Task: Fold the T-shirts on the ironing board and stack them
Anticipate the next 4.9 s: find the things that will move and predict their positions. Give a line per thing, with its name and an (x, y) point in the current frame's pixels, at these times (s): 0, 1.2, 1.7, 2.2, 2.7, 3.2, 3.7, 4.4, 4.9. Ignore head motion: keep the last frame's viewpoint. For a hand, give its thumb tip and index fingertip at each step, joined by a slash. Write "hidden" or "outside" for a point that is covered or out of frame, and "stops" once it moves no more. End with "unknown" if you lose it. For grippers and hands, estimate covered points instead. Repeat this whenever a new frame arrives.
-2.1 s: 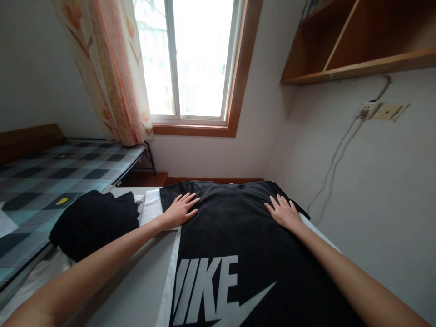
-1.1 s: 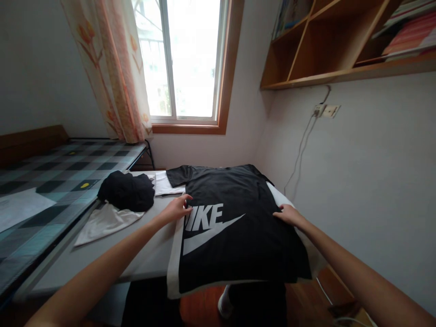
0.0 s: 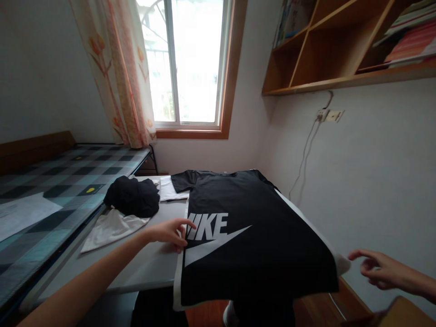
black T-shirt with LIFE and yellow print: (133, 196) (133, 193) (141, 154) (219, 191) (216, 206) (227, 205) (221, 200) (214, 202) (212, 199)
left hand: (189, 243)/(195, 229) (139, 196)/(138, 192) (125, 134)/(124, 130) (205, 158)/(201, 163) (190, 188)/(190, 189) (210, 212)/(214, 203) (206, 189)/(204, 192) (189, 191)/(190, 195) (179, 184)/(182, 185)
right hand: (357, 268)/(347, 256) (231, 196)/(229, 194) (232, 197)/(229, 196) (247, 182)/(237, 182) (225, 194)/(224, 196) (253, 180)/(250, 183) (229, 188)/(235, 199) (227, 194)/(227, 193) (233, 185)/(233, 188)

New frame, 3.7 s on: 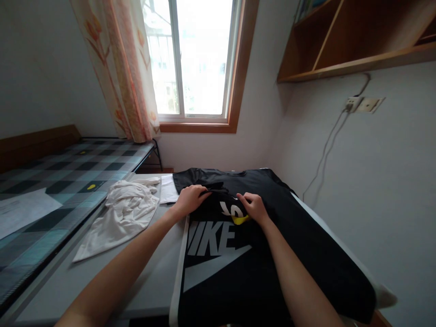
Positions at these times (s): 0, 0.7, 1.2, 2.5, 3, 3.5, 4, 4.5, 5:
black T-shirt with LIFE and yellow print: (228, 206) (218, 208) (214, 206) (219, 208) (248, 219) (264, 221) (251, 225) (216, 234) (204, 230)
left hand: (211, 194)/(208, 197) (191, 194)/(192, 199) (178, 188)/(183, 188) (184, 195)/(186, 194) (192, 219)/(193, 219) (196, 217)/(198, 221) (217, 227)/(220, 212) (180, 189)/(182, 181) (171, 209)/(174, 202)
right hand: (238, 194)/(245, 206) (235, 200)/(234, 197) (243, 190)/(243, 193) (277, 182)/(276, 174) (327, 209)/(322, 202) (377, 217)/(376, 211) unknown

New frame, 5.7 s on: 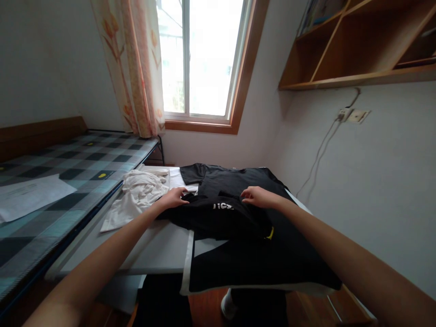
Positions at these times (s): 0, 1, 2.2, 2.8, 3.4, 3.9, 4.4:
black T-shirt with LIFE and yellow print: (219, 215) (220, 218) (220, 215) (224, 205) (230, 207) (231, 221) (238, 159)
left hand: (189, 203)/(189, 194) (186, 200)/(187, 199) (175, 209)/(182, 202) (180, 182)/(182, 179) (188, 192)/(190, 192) (194, 205)/(200, 202) (193, 141)/(202, 133)
right hand: (240, 208)/(243, 206) (246, 214)/(251, 217) (274, 219)/(271, 212) (264, 179)/(256, 182) (259, 194)/(257, 198) (276, 230)/(274, 226) unknown

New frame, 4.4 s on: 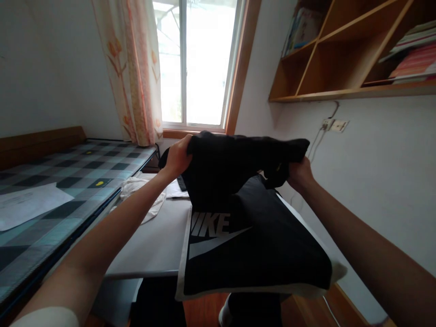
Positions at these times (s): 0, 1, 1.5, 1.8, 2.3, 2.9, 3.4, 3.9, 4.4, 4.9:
black T-shirt with LIFE and yellow print: (228, 165) (248, 238) (244, 235) (244, 233) (243, 230) (238, 207) (232, 209) (230, 211) (229, 207) (230, 211)
left hand: (188, 150)/(196, 142) (207, 192)/(210, 182) (217, 183)/(218, 181) (218, 186)/(215, 183) (222, 181)/(217, 181) (215, 157)/(212, 157) (212, 163)/(209, 164) (212, 167)/(211, 168) (210, 162)/(206, 164) unknown

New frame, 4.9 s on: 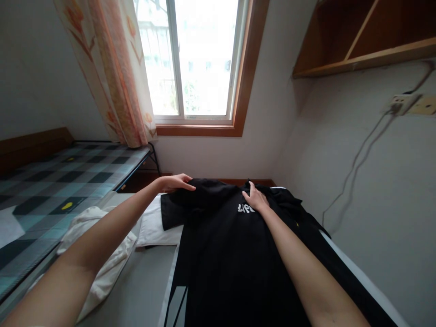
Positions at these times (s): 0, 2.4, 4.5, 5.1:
black T-shirt with LIFE and yellow print: (240, 253) (257, 260) outside outside
right hand: (244, 191)/(250, 182) (316, 209)/(317, 205) unknown

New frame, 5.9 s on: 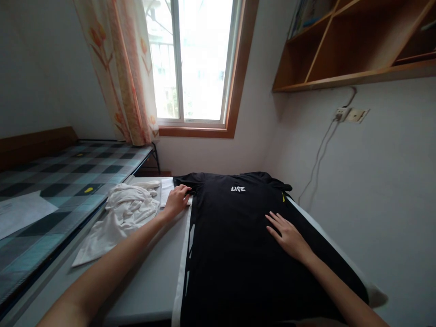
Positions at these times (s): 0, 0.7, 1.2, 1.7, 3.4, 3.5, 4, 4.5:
black T-shirt with LIFE and yellow print: (245, 236) (241, 230) (244, 226) (243, 230) stops
crumpled off-white T-shirt: (123, 215) (123, 215) (123, 215) (123, 215) (189, 161) (214, 176) (235, 217) (237, 214)
left hand: (189, 196)/(192, 191) (190, 193)/(190, 194) (192, 194)/(192, 193) (192, 194)/(192, 193) (181, 137)/(190, 147) (194, 149)/(198, 159) (215, 200)/(216, 195) (198, 191)/(201, 187)
right hand: (267, 228)/(265, 216) (275, 210)/(271, 209) (287, 192)/(284, 190) (274, 190)/(282, 188) (245, 194)/(245, 189) (247, 189)/(245, 186) (236, 192)/(236, 191) (259, 182)/(259, 185)

